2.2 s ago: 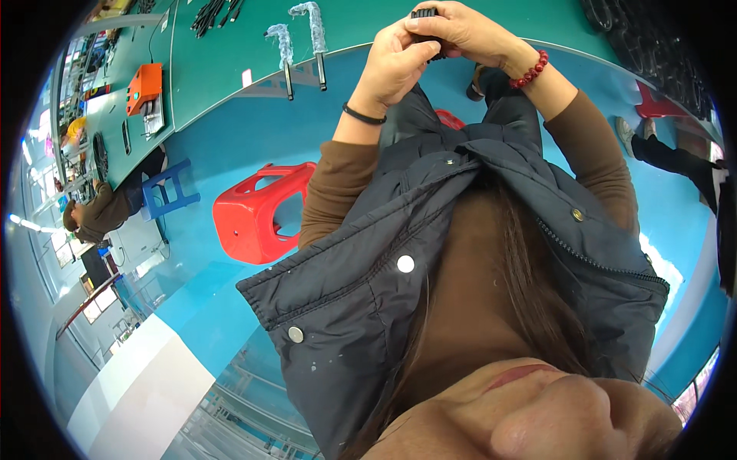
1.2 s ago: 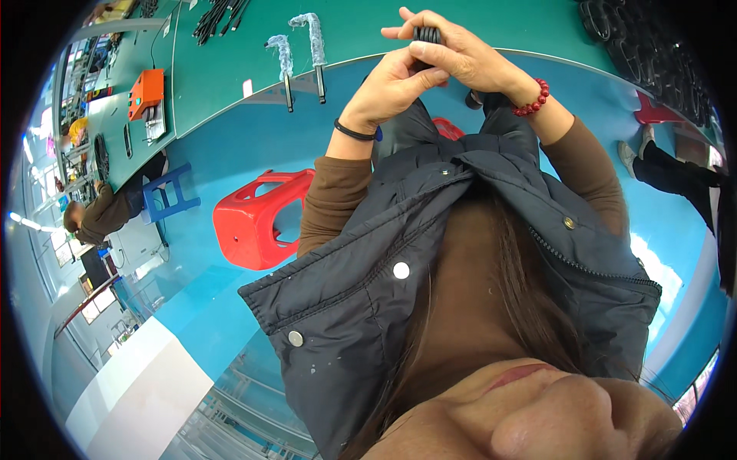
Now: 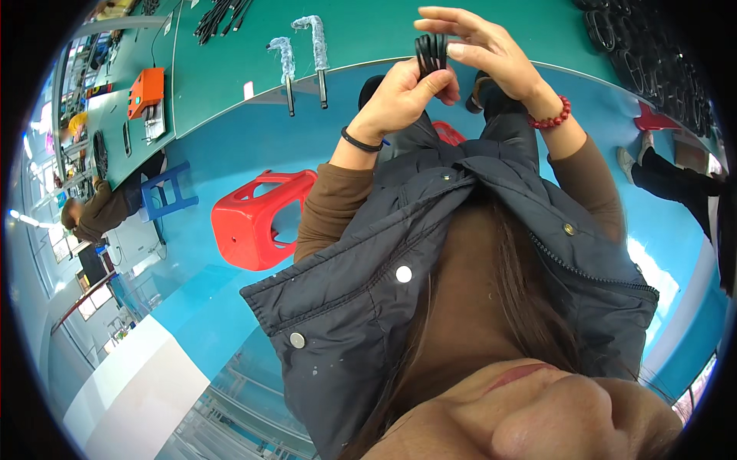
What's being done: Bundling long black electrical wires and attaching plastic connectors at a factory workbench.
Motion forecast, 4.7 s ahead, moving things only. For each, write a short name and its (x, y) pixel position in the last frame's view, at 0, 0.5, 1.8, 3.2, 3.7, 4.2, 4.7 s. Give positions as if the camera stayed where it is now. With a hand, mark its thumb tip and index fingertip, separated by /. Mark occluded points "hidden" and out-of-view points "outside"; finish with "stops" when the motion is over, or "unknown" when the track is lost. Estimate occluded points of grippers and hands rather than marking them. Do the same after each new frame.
black cable: (432, 55) (440, 55) (397, 5) (444, 36) (432, 43) (459, 41) (452, 42)
black rubber band: hidden hidden (439, 36) (437, 56) (430, 50) hidden hidden
left hand: (452, 83)/(460, 86) (450, 84)/(456, 80) (442, 19)/(446, 26) (439, 57)/(443, 53) (442, 68)/(438, 62) (443, 43)/(457, 39) (440, 48)/(456, 43)
right hand: (438, 47)/(422, 34) (416, 56)/(403, 43) (450, 39)/(438, 37) (467, 61)/(450, 56) (464, 56)/(450, 41) (450, 18)/(440, 27) (444, 19)/(438, 31)

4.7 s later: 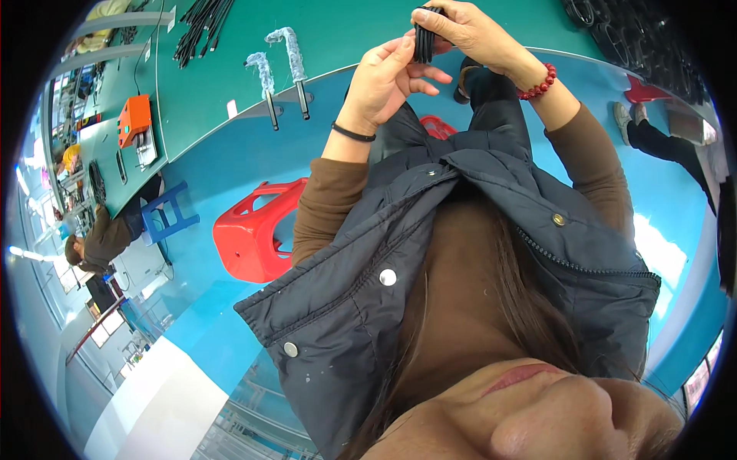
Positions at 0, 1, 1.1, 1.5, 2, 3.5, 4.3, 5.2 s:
black cable: hidden hidden hidden hidden hidden hidden (422, 105) (400, 71)
left hand: (412, 44)/(429, 37) (409, 38)/(405, 27) (405, 38)/(403, 29) (407, 41)/(409, 31) (414, 45)/(411, 33) outside (341, 47)/(412, 76) (399, 43)/(429, 21)

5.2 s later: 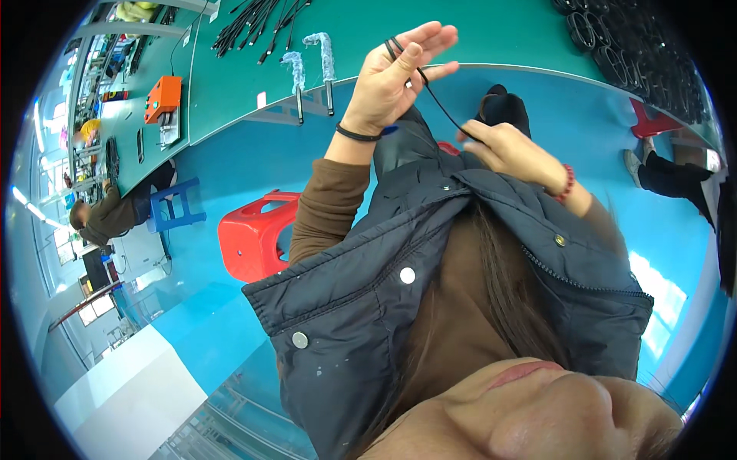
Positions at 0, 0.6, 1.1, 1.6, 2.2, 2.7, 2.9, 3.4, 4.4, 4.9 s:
black cable: (421, 76) (416, 83) (433, 103) (443, 112) (426, 81) (449, 87) (453, 91) (447, 84) (458, 70) (462, 66)
left hand: (422, 47)/(450, 34) (418, 62)/(458, 60) (446, 96)/(484, 99) (446, 100)/(467, 90) (437, 81)/(454, 69) (462, 93)/(483, 96) (469, 100)/(483, 97) (468, 100)/(478, 86) (463, 97)/(472, 99) (465, 93)/(471, 96)
right hand: (471, 136)/(469, 135) (458, 123)/(452, 125) (461, 90)/(458, 99) (465, 78)/(464, 81) (474, 99)/(472, 92) (464, 83)/(439, 86) (448, 95)/(434, 92) (440, 88)/(445, 95) (444, 73)/(442, 82) (446, 64)/(437, 65)

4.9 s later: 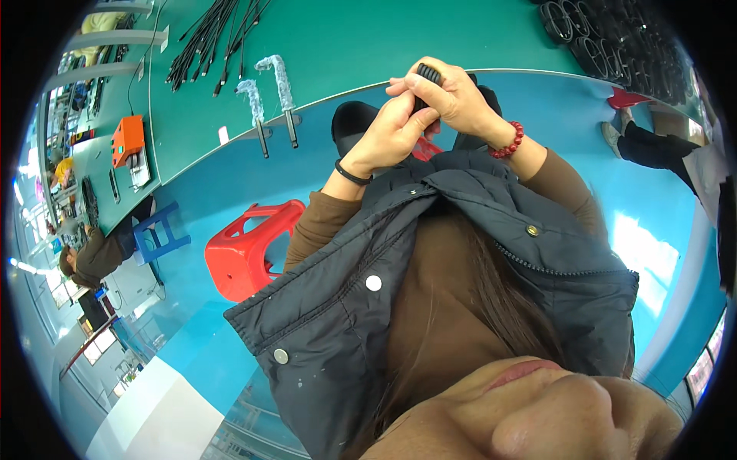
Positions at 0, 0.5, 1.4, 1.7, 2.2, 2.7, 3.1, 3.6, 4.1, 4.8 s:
black cable: (427, 80) (393, 49) (386, 35) (412, 56) (424, 68) (402, 51) (416, 51) (422, 60) (415, 52) outside
black rubber band: hidden outside (409, 79) (423, 123) (434, 51) (419, 69) hidden hidden hidden hidden
left hand: (432, 111)/(439, 111) (408, 67)/(417, 68) (402, 50)/(406, 55) (419, 68)/(423, 74) (429, 91)/(429, 99) (414, 84)/(423, 89) (421, 72)/(433, 70) (410, 70)/(421, 69) (424, 77)/(433, 74) (391, 58)/(394, 49)
right hand: (409, 82)/(400, 82) outside (427, 84)/(427, 92) (438, 135)/(428, 133) (472, 61)/(423, 43) (440, 75)/(425, 72) (411, 48)/(397, 41) (414, 48)/(400, 45) (410, 54)/(400, 43) outside

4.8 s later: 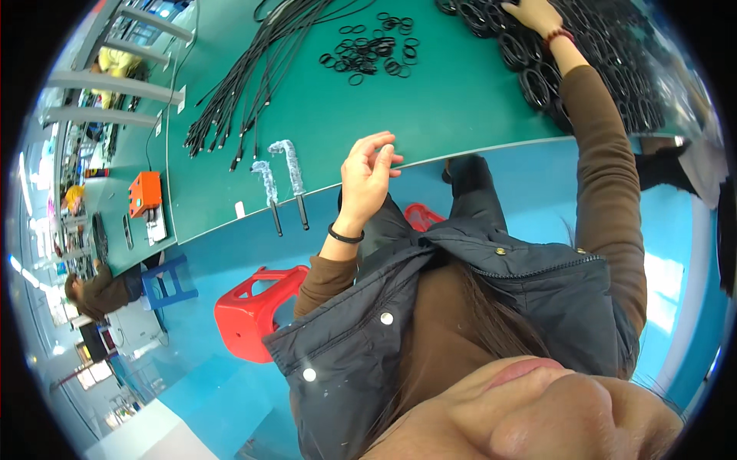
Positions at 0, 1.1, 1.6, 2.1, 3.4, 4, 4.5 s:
black cable: hidden (223, 35) (263, 46) (319, 87) (397, 200) (454, 186) (455, 190)
left hand: (383, 151)/(384, 140) (194, 69)/(189, 77) (246, 109)/(247, 110) (322, 174)/(343, 184) (310, 175)/(340, 137) (431, 182)/(453, 125) (378, 125)/(383, 94)
right hand: (498, 6)/(517, 8) outside unknown

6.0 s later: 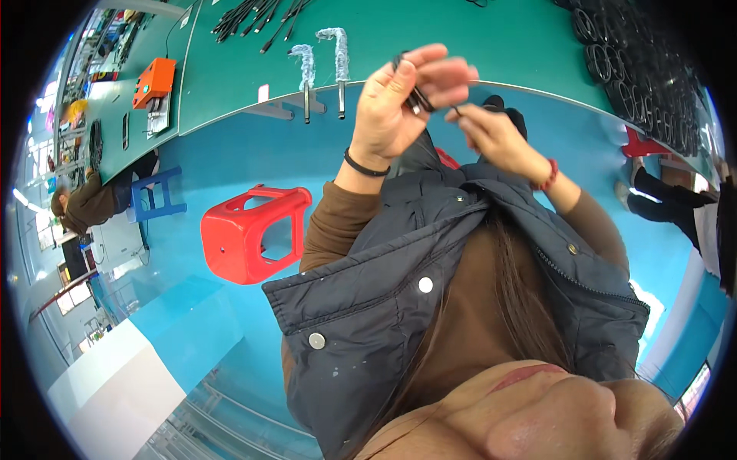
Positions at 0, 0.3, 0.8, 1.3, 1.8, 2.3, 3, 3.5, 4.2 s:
black cable: (415, 93) (436, 95) (419, 78) (448, 119) (417, 77) (462, 88) (469, 76) (455, 72) (422, 27)
left hand: (416, 64)/(450, 46) (440, 86)/(459, 73) (418, 56)/(438, 38) (445, 105)/(476, 102) (421, 67)/(434, 53) (473, 104)/(487, 93) (467, 108)/(474, 94) (463, 99)/(468, 100) (437, 39)/(446, 45)
right hand: (464, 129)/(459, 129) (475, 95)/(477, 96) (477, 147)/(470, 144) (467, 91)/(465, 95) (485, 133)/(475, 122) (458, 87)/(443, 91) (451, 79)/(448, 74) (439, 79)/(438, 81) (458, 40)/(455, 44)

